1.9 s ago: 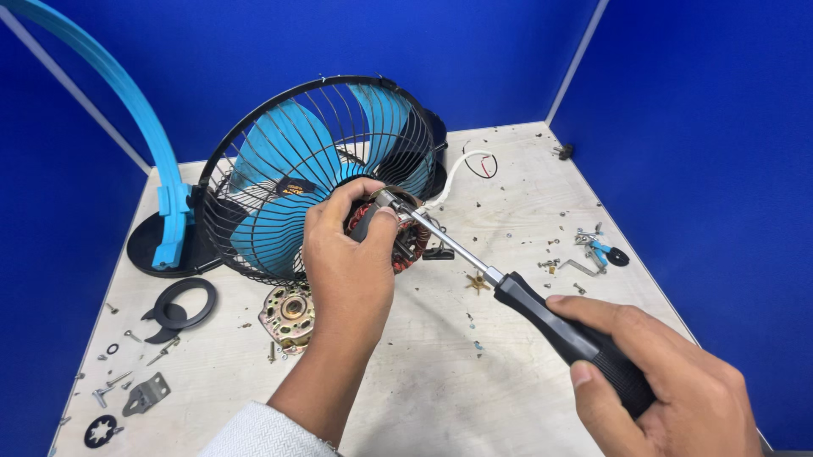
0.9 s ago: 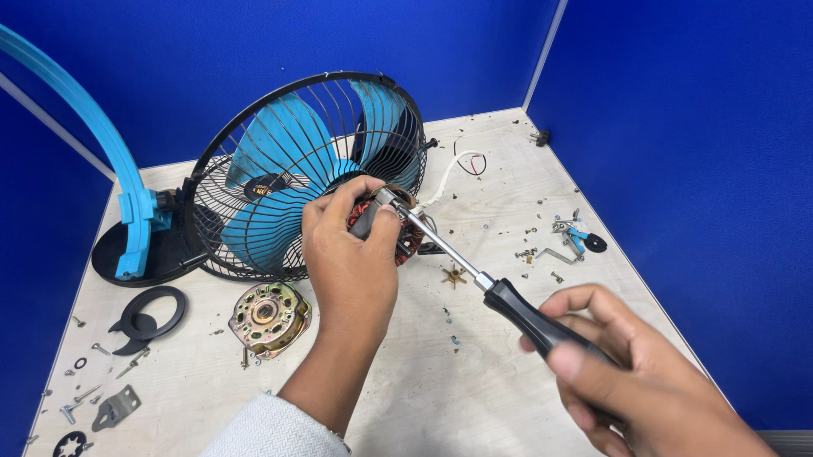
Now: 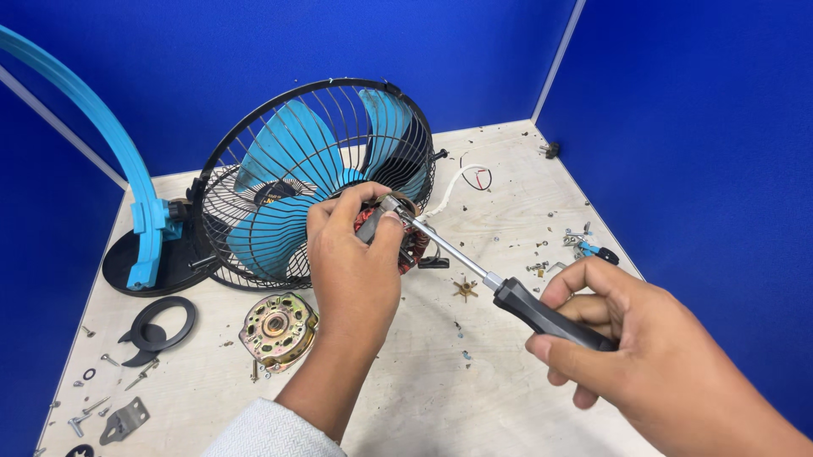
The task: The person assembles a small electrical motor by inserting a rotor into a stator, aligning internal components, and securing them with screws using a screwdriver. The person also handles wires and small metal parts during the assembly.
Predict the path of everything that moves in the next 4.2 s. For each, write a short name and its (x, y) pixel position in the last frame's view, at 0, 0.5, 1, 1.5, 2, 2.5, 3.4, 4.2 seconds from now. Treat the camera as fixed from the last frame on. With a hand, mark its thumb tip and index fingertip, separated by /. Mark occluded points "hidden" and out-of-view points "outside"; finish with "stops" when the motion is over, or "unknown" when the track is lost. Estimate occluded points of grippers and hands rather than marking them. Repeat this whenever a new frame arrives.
black-handled screwdriver: (521, 302) (529, 318) (500, 321) (490, 326) (489, 332) (487, 326) (486, 331) (472, 317)
fan motor assembly with blue blades and black wire guard: (348, 194) (347, 196) (357, 204) (358, 208) (359, 212) (354, 208) stops
left hand: (391, 218)/(388, 196) (393, 223)/(388, 202) (407, 244)/(400, 219) (403, 250)/(391, 221) (400, 256)/(394, 228) (396, 257)/(392, 231) (393, 254)/(388, 225) (394, 258)/(390, 232)
right hand: (539, 349)/(558, 316) (546, 305)/(524, 310) (506, 347)/(517, 321) (503, 357)/(506, 331) (491, 360)/(503, 338) (488, 344)/(491, 336) (481, 309)/(462, 320) (455, 326)/(463, 315)

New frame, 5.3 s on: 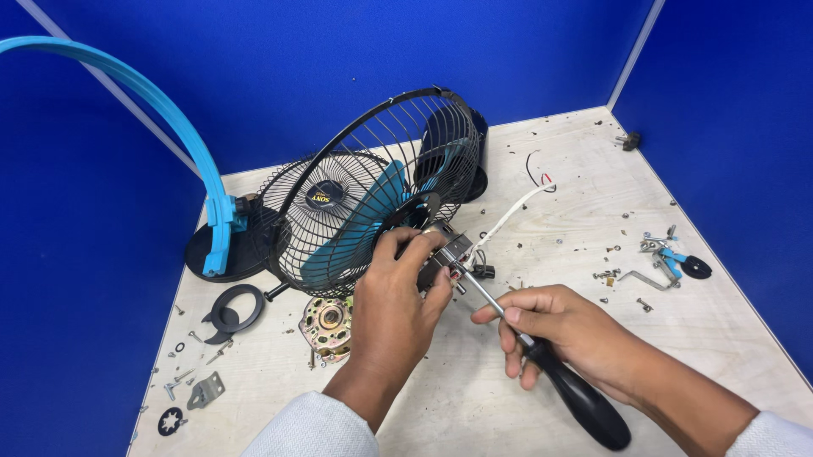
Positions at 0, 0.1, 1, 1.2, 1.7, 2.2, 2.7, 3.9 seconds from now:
black-handled screwdriver: (537, 352) (532, 342) (570, 342) (543, 322) (540, 321) (544, 318) (543, 317) (550, 312)
fan motor assembly with blue blades and black wire guard: (406, 215) (408, 214) (404, 208) (396, 207) (388, 205) stops
left hand: (448, 273)/(440, 242) (451, 274)/(445, 241) (450, 256)/(441, 228) (442, 254)/(433, 227) (435, 248)/(426, 222) (434, 250)/(424, 222) (433, 248)/(424, 219) (435, 254)/(428, 226)
right hand: (509, 308)/(482, 320) (506, 308)/(481, 311) (592, 386)/(593, 350) (562, 366)/(562, 326) (564, 365)/(563, 326) (566, 362)/(567, 317) (565, 362)/(566, 318) (578, 333)/(584, 344)

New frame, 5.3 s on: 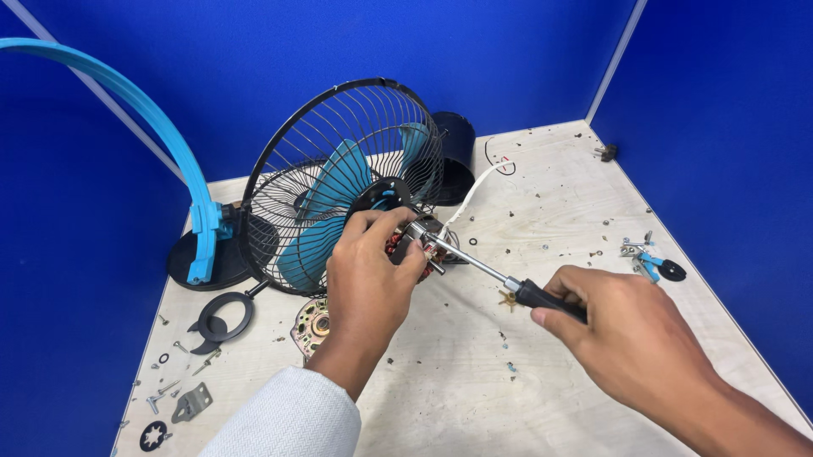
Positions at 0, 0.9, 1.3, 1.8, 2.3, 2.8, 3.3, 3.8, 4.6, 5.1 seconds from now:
black-handled screwdriver: (526, 293) (525, 289) (521, 294) (515, 293) (526, 305) (529, 307) (530, 311) (512, 311) (522, 300) (529, 311)
fan motor assembly with blue blades and black wire guard: (375, 202) (374, 202) (377, 201) (377, 203) (385, 199) (389, 202) (392, 202) (391, 202) (390, 206) (383, 202)
right hand: (540, 328)/(559, 327) (524, 317)/(542, 316) (511, 314)/(529, 310) (498, 308)/(511, 304) (504, 320)/(529, 307) (509, 327)/(524, 294) (511, 307)/(530, 304) (506, 318)/(506, 312) (518, 305)/(534, 323) (518, 285)/(528, 320)

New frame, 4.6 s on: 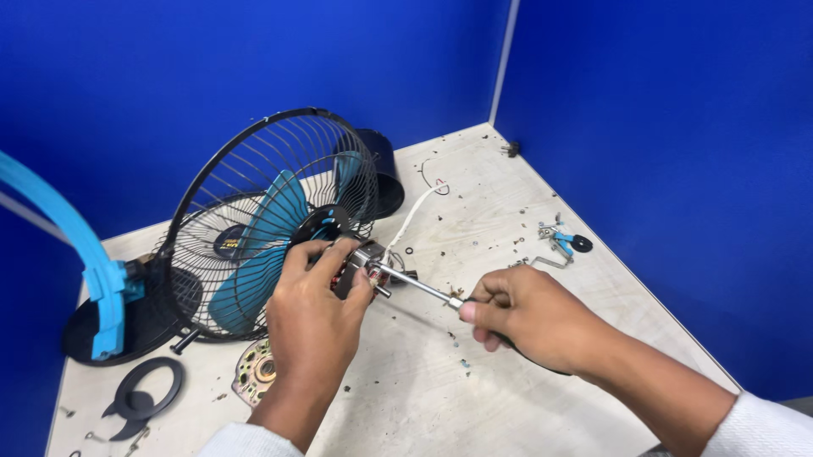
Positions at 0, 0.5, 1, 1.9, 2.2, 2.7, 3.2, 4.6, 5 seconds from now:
black-handled screwdriver: (460, 306) (468, 315) (463, 306) (468, 309) (473, 284) (474, 325) (453, 284) (429, 291) (454, 340)
fan motor assembly with blue blades and black wire guard: (316, 236) (308, 234) (313, 229) (315, 226) (310, 229) (311, 227) (304, 230) (293, 238) (302, 241)
left hand: (366, 270)/(352, 240) (362, 268)/(349, 240) (363, 267)/(350, 238) (363, 262)/(352, 233) (361, 263)/(350, 233) (360, 264)/(349, 235) (355, 263)/(343, 237) (342, 276)/(332, 247) (347, 284)/(340, 253)
right hand: (457, 312)/(474, 326) (454, 293)/(468, 324) (456, 302)/(454, 305) (456, 333)/(468, 300) (470, 301)/(476, 287) (453, 290)/(451, 321) (460, 304)/(456, 281) (439, 306)/(410, 277) (425, 311)/(383, 323)

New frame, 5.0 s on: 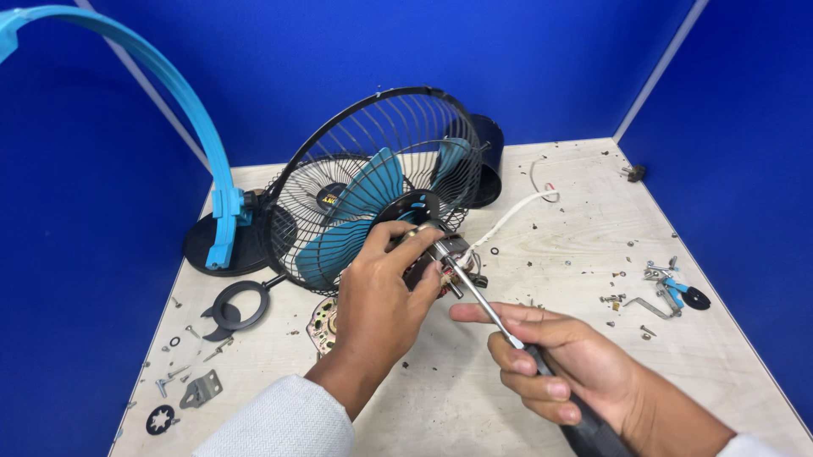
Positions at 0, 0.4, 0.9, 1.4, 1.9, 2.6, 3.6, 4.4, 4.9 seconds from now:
black-handled screwdriver: (530, 355) (510, 372) (539, 333) (529, 325) (530, 325) (533, 318) (526, 316) (533, 333) (536, 317)
fan motor assembly with blue blades and black wire guard: (405, 215) (403, 219) (397, 214) (393, 207) (393, 206) (392, 207) (390, 207) (389, 205) (369, 207)
left hand: (436, 266)/(438, 235) (440, 274)/(439, 243) (433, 261)/(430, 232) (432, 250)/(427, 222) (432, 248)/(427, 220) (429, 246)/(429, 217) (427, 251)/(430, 221) (441, 274)/(425, 218) (428, 264)/(405, 217)
right hand: (507, 317)/(459, 315) (522, 328)/(481, 359) (550, 375)/(551, 307) (547, 370)/(545, 327) (549, 370)/(545, 325) (537, 337)/(527, 314) (529, 321)/(548, 355) (535, 305)/(510, 343) (547, 302)/(538, 327)

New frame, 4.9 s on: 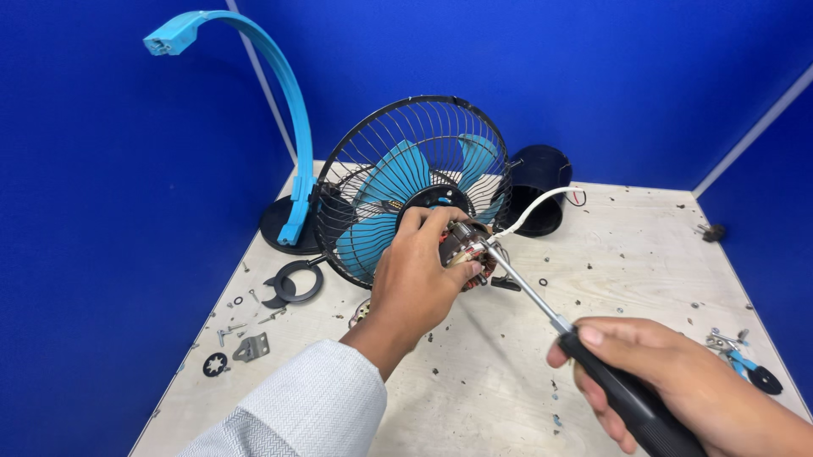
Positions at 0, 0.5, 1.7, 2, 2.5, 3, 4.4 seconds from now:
black-handled screwdriver: (577, 347) (602, 427) (568, 408) stops
left hand: (477, 271)/(463, 223) (471, 266)/(457, 221) (465, 273)/(459, 226) (469, 272)/(461, 227) (469, 280)/(461, 228) (476, 281)/(463, 229) (463, 286)/(449, 206)
right hand: (591, 335)/(577, 360) (622, 425)/(618, 418) (576, 428)/(599, 417) (567, 429)/(595, 421) (568, 420)/(595, 418) (570, 367)/(595, 369) (474, 267)/(493, 229)

